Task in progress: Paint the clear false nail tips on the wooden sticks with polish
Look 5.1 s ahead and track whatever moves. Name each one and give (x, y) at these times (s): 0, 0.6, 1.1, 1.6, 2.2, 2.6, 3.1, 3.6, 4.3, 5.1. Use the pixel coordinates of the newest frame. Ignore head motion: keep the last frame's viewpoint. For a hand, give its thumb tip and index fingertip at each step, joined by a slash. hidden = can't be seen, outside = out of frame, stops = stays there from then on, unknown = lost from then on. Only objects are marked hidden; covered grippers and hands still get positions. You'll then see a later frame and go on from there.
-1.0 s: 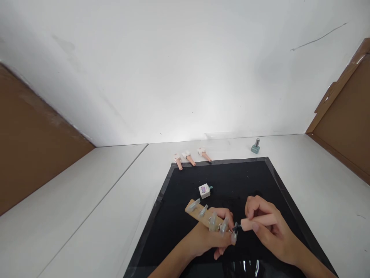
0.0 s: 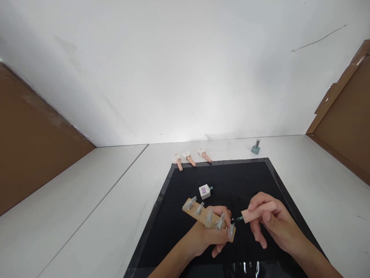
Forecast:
pink polish brush cap: (258, 212) (260, 219) (259, 221) (259, 219) (261, 211) (255, 213) (256, 214) (257, 216) (257, 220) (254, 217)
left hand: (235, 235)/(227, 230) (244, 238)/(234, 232) (244, 240)/(235, 232) (244, 239)/(234, 233) (244, 238)/(233, 235) (244, 239)/(234, 232) (244, 238)/(235, 233) (242, 236)/(234, 231) (244, 235)/(234, 228) (247, 240)/(238, 235)
right hand: (262, 212)/(249, 215) (248, 212)/(254, 222) (244, 219)/(257, 226) (247, 215)/(257, 223) (248, 208)/(256, 217) (245, 214)/(252, 227) (243, 217)/(253, 230) (251, 221)/(256, 233) (253, 225)/(256, 234) (245, 214)/(256, 232)

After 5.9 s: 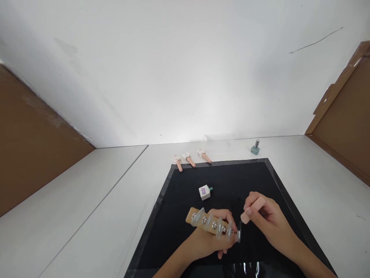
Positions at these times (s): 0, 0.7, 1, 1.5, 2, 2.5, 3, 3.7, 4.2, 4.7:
wooden stick with false nail tips: (212, 225) (209, 222) (209, 222) (209, 222) (208, 218) (221, 212) (246, 216) (236, 220) (236, 213) (236, 213)
pink polish brush cap: (253, 210) (254, 207) (253, 219) (258, 196) (247, 206) (261, 207) (280, 211) (264, 212) (269, 173) (256, 205)
white square polish bottle: (205, 192) (205, 192) (205, 192) (205, 192) (205, 192) (205, 192) (203, 195) (203, 193) (206, 192) (216, 198)
left hand: (244, 239)/(234, 235) (243, 238)/(231, 233) (243, 238)/(231, 233) (241, 236)/(232, 227) (236, 224)/(231, 211) (242, 241)/(231, 219) (197, 200)/(196, 189) (201, 203)/(206, 194) (206, 197)/(211, 187) (216, 200)/(224, 190)
right hand: (246, 206)/(250, 225) (249, 204)/(250, 222) (249, 216)/(251, 234) (250, 196)/(242, 194) (235, 228)/(234, 208) (245, 221)/(252, 209) (265, 223)/(270, 213) (262, 230)/(257, 219) (265, 167)/(260, 171) (246, 203)/(246, 207)

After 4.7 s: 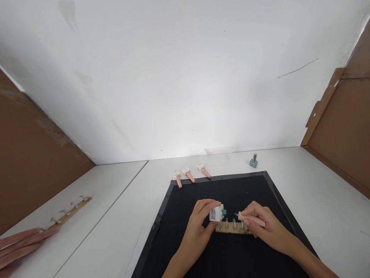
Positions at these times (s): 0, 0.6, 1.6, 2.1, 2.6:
pink polish brush cap: (251, 219) (249, 228) (246, 225) (241, 224) (224, 196)
white square polish bottle: (216, 214) (226, 226) (224, 225) (223, 224) (209, 206)
left hand: (216, 216)/(223, 205) (227, 226)/(235, 215) (232, 230)/(231, 215) (216, 224)/(231, 217) (213, 208)/(213, 199)
right hand: (242, 217)/(242, 221) (241, 230)/(240, 232) (240, 220)/(249, 227) (238, 221)/(251, 234) (248, 209)/(244, 199)

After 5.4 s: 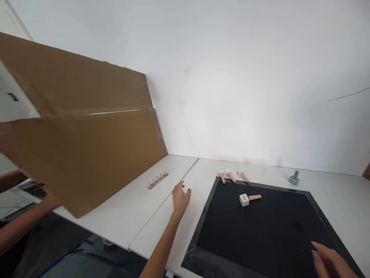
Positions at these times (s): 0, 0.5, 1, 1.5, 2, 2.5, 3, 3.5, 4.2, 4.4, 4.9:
wooden stick with clear false nail tips: (158, 181) (177, 178) (200, 175) (290, 232) stops
teal polish bottle: (294, 181) (294, 181) (294, 181) (294, 181) (284, 193) (273, 200) (272, 206) stops
silver polish brush cap: (296, 174) (296, 174) (296, 174) (296, 174) (288, 182) (278, 190) (285, 197) (286, 201) (291, 196) stops

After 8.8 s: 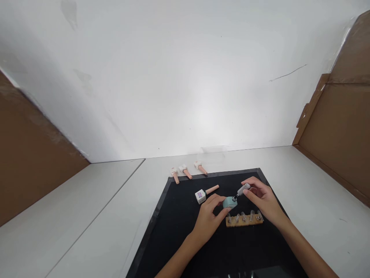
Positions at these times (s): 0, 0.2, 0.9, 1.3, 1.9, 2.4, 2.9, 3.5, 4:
wooden stick with clear false nail tips: (245, 220) (245, 220) (245, 220) (245, 220) (244, 222) (233, 234) (224, 241) (214, 239) (231, 192)
silver polish brush cap: (243, 189) (247, 186) (248, 185) (252, 185) (253, 183) (249, 181) (236, 193) (236, 195) (259, 174)
left hand: (229, 204)/(229, 203) (227, 203)/(228, 201) (214, 210)/(215, 204) (221, 230)/(220, 223) (229, 230)/(230, 225) (226, 212)/(225, 210) (225, 211)/(233, 217) (232, 209)/(233, 220) (216, 203)/(214, 189)
right hand: (243, 188)/(240, 185) (246, 185)/(243, 182) (248, 183)/(246, 181) (252, 179)/(252, 184) (252, 180)/(252, 182) (250, 181)/(243, 178) (237, 219)/(230, 193) (233, 224)/(230, 195) (250, 193)/(255, 173)

